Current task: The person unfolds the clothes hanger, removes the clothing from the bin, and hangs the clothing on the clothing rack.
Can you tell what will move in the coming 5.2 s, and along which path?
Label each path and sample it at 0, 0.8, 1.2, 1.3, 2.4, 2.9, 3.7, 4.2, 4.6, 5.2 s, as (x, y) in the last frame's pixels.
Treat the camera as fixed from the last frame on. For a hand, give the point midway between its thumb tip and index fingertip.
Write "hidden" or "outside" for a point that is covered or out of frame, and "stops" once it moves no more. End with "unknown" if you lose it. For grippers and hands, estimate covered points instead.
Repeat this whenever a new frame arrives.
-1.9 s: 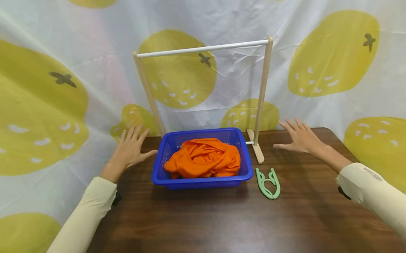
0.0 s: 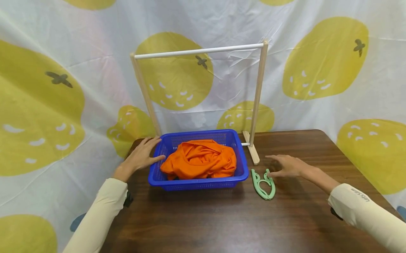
green folding clothes hanger: (266, 195) (266, 195) (267, 195) (267, 195) (267, 187) (266, 178) (257, 154) (242, 152) (229, 150) (214, 151)
right hand: (265, 164) (265, 172) (266, 172) (266, 172) (267, 159) (267, 152) (262, 131) (247, 129) (233, 127) (218, 129)

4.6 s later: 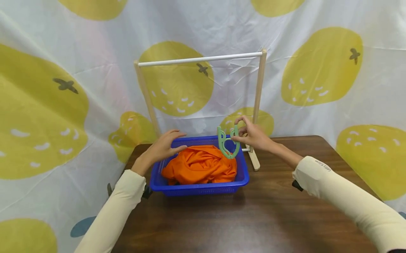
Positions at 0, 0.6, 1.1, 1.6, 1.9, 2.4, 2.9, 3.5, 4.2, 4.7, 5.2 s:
green folding clothes hanger: (230, 154) (215, 155) (207, 156) (208, 154) (210, 152) (210, 146) (210, 144) (208, 142) (205, 134) stops
left hand: (190, 141) (201, 135) (205, 135) (198, 137) (192, 139) (188, 147) (190, 145) (193, 143) (188, 139) stops
right hand: (234, 132) (219, 133) (213, 134) (217, 131) (221, 129) (226, 123) (228, 121) (229, 119) (229, 128) (224, 137) (221, 139)

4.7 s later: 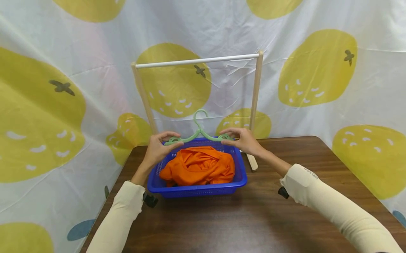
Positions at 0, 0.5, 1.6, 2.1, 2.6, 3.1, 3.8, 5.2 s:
green folding clothes hanger: (200, 131) (202, 134) (209, 140) (209, 139) (207, 140) (206, 142) (210, 141) (209, 138)
left hand: (185, 140) (187, 142) (194, 147) (192, 142) (198, 143) (199, 139) (174, 135) (164, 149)
right hand: (222, 138) (219, 140) (211, 140) (212, 139) (209, 141) (208, 142) (212, 141) (212, 139)

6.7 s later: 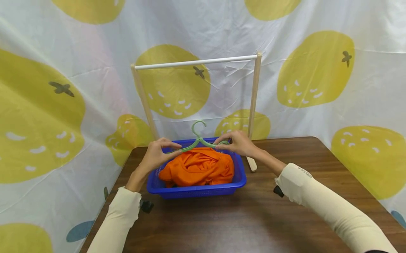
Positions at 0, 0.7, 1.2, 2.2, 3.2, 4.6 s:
green folding clothes hanger: (199, 138) (193, 142) (191, 142) (193, 145) (189, 145) (179, 139)
left hand: (185, 149) (196, 144) (194, 144) (195, 146) (192, 147) (182, 142)
right hand: (217, 145) (212, 147) (214, 144) (205, 141) (222, 129) (234, 136)

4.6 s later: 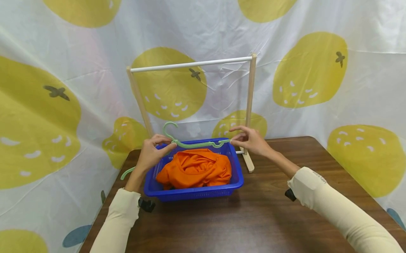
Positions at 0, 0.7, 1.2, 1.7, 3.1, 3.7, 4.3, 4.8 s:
green folding clothes hanger: (176, 141) (182, 145) (186, 145) (194, 137) (213, 136) (229, 136) (224, 140) (222, 137)
left hand: (179, 143) (185, 146) (188, 147) (177, 150) (179, 151) (168, 153) (169, 154) (171, 155)
right hand: (231, 137) (220, 144) (219, 146) (226, 140) (214, 138) (230, 137) (225, 140) (224, 138)

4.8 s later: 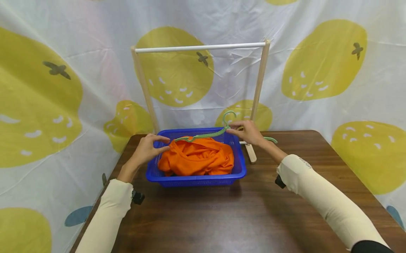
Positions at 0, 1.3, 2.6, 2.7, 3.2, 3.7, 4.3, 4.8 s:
green folding clothes hanger: (226, 128) (215, 129) (214, 128) (214, 128) (211, 129) (217, 128) (210, 130) (208, 128)
left hand: (174, 144) (190, 137) (190, 136) (192, 136) (200, 133) (176, 135) (194, 136) (200, 134)
right hand: (229, 129) (219, 130) (218, 129) (218, 129) (214, 130) (219, 129) (213, 131) (211, 129)

